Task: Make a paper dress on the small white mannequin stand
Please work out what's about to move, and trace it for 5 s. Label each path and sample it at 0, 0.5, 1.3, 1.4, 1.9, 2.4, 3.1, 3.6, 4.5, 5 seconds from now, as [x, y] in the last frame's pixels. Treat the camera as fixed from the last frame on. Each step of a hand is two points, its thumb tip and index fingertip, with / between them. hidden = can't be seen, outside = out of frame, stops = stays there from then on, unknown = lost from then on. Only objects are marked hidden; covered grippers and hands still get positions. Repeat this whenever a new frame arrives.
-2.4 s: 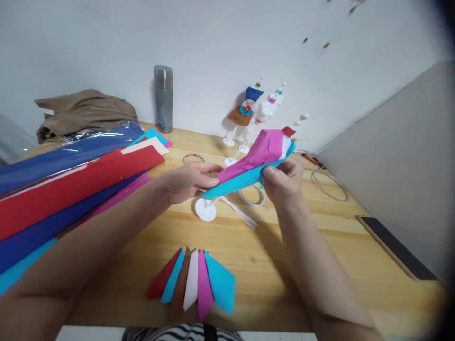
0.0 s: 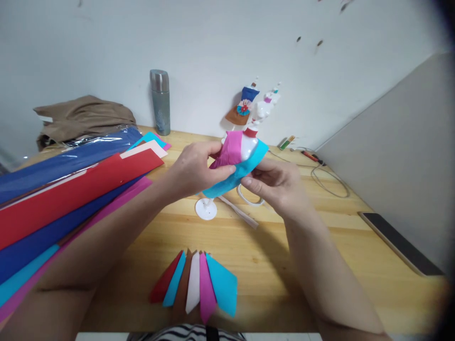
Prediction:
white mannequin stand draped in pink and turquoise paper: [232, 170] [233, 174] [232, 174] [230, 174] [228, 172] [233, 174] [234, 175] [237, 173] [216, 178] [227, 173]
left hand: [232, 168]/[229, 167] [232, 171]/[231, 167] [233, 171]/[230, 168] [233, 169]/[229, 166] [234, 168]/[229, 164] [236, 172]/[232, 167] [239, 175]/[234, 170] [236, 171]/[230, 171] [215, 169]/[208, 163] [236, 162]/[227, 165]
right hand: [235, 183]/[238, 179] [237, 173]/[240, 171] [237, 169]/[241, 170] [239, 169]/[239, 170] [236, 174]/[233, 173] [238, 172]/[245, 170] [242, 173]/[244, 174] [239, 169]/[249, 174] [240, 179]/[232, 184] [236, 173]/[236, 175]

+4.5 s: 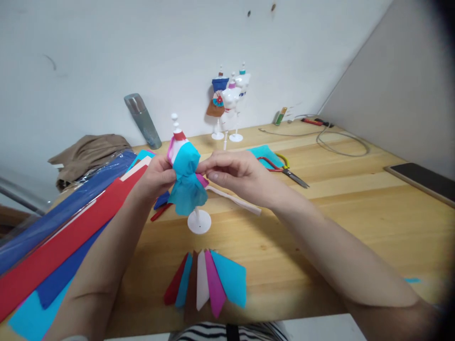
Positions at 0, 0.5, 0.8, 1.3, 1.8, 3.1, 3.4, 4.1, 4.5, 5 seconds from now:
white mannequin stand draped in pink and turquoise paper: [186, 180] [196, 173] [197, 171] [198, 173] [200, 174] [203, 178] [201, 176] [202, 176] [202, 177] [200, 170]
left hand: [182, 173]/[184, 168] [197, 161]/[200, 164] [204, 166]/[202, 165] [207, 169]/[204, 164] [209, 169]/[207, 163] [200, 167]/[193, 183] [196, 166]/[180, 186] unknown
right hand: [204, 176]/[197, 182] [199, 171]/[206, 172] [195, 173]/[209, 170] [201, 168]/[212, 171] [196, 175]/[211, 169] [204, 169]/[210, 169] [202, 173]/[216, 170] [201, 172]/[211, 169] stops

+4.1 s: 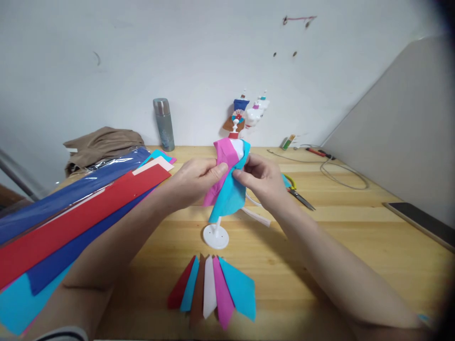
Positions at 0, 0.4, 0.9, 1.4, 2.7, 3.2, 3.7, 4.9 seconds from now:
white mannequin stand draped in pink and turquoise paper: [227, 177] [228, 178] [228, 170] [207, 154] [178, 170] [159, 185] [171, 187] [233, 176]
right hand: [228, 172]/[236, 173] [231, 173]/[239, 175] [230, 172]/[239, 175] [230, 177]/[237, 177] [222, 247]/[221, 253] [217, 257]/[218, 262] [215, 200]/[215, 203] [239, 180]/[234, 170]

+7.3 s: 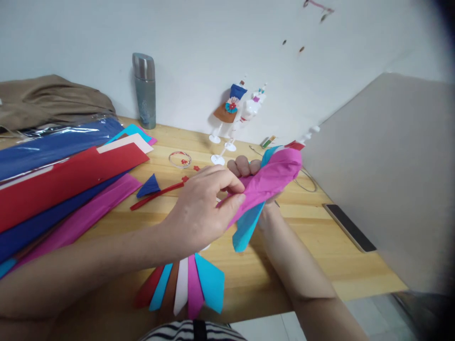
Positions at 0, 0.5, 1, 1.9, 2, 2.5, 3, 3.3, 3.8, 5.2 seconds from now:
white mannequin stand draped in pink and turquoise paper: [259, 188] [253, 190] [252, 189] [244, 188] [244, 189] [256, 178] [273, 172] [273, 168] [260, 175] [236, 178]
left hand: [237, 194]/[241, 200] [242, 191]/[239, 201] [244, 193]/[239, 198] [242, 209]/[234, 196] [238, 202]/[229, 197] [241, 179]/[230, 189] [248, 196]/[230, 173] [243, 192]/[237, 178] [244, 190]/[241, 180] [230, 177]/[222, 188]

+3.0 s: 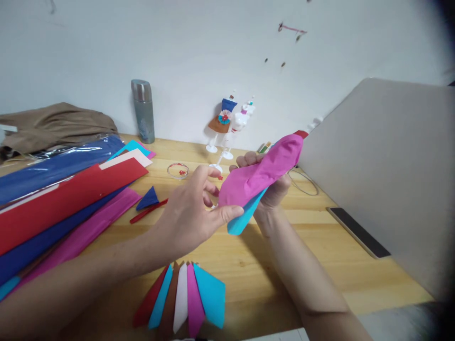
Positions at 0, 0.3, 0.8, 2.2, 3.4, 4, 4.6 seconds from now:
white mannequin stand draped in pink and turquoise paper: [259, 180] [259, 177] [247, 184] [225, 188] [220, 191] [221, 188] [216, 185]
left hand: [238, 205]/[220, 183] [232, 201]/[227, 187] [232, 199]/[228, 189] [219, 187]/[212, 197] [218, 188]/[203, 185] [217, 187]/[213, 190] [211, 175]/[209, 183]
right hand: [274, 171]/[262, 165] [276, 170]/[262, 164] [260, 175]/[248, 171] [232, 184]/[224, 181] [229, 185]/[223, 183] [226, 182]/[224, 180] [221, 176]/[224, 180]

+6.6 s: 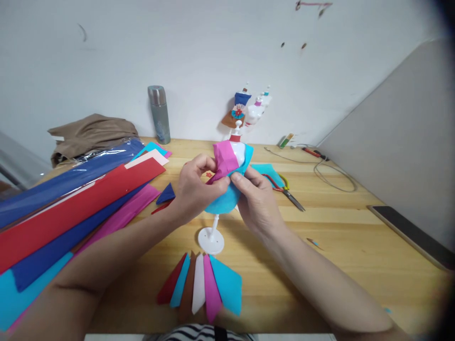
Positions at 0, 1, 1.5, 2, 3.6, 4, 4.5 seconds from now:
white mannequin stand draped in pink and turquoise paper: [227, 180] [229, 179] [229, 176] [221, 171] [195, 206] stops
fan-shaped multicolored paper skirt: [200, 283] [200, 283] [200, 283] [200, 283] [232, 223] [221, 221] [231, 220]
left hand: [227, 178]/[212, 176] [243, 179]/[214, 177] [227, 169]/[207, 173] [210, 177]/[212, 171] [200, 191]/[200, 192] [200, 190]/[199, 193] [191, 190]/[195, 192]
right hand: [229, 174]/[227, 171] [230, 176]/[232, 173] [235, 184]/[239, 184] [205, 257]/[207, 258] [230, 221]/[228, 209] [214, 207]/[216, 208] [222, 202]/[220, 205]

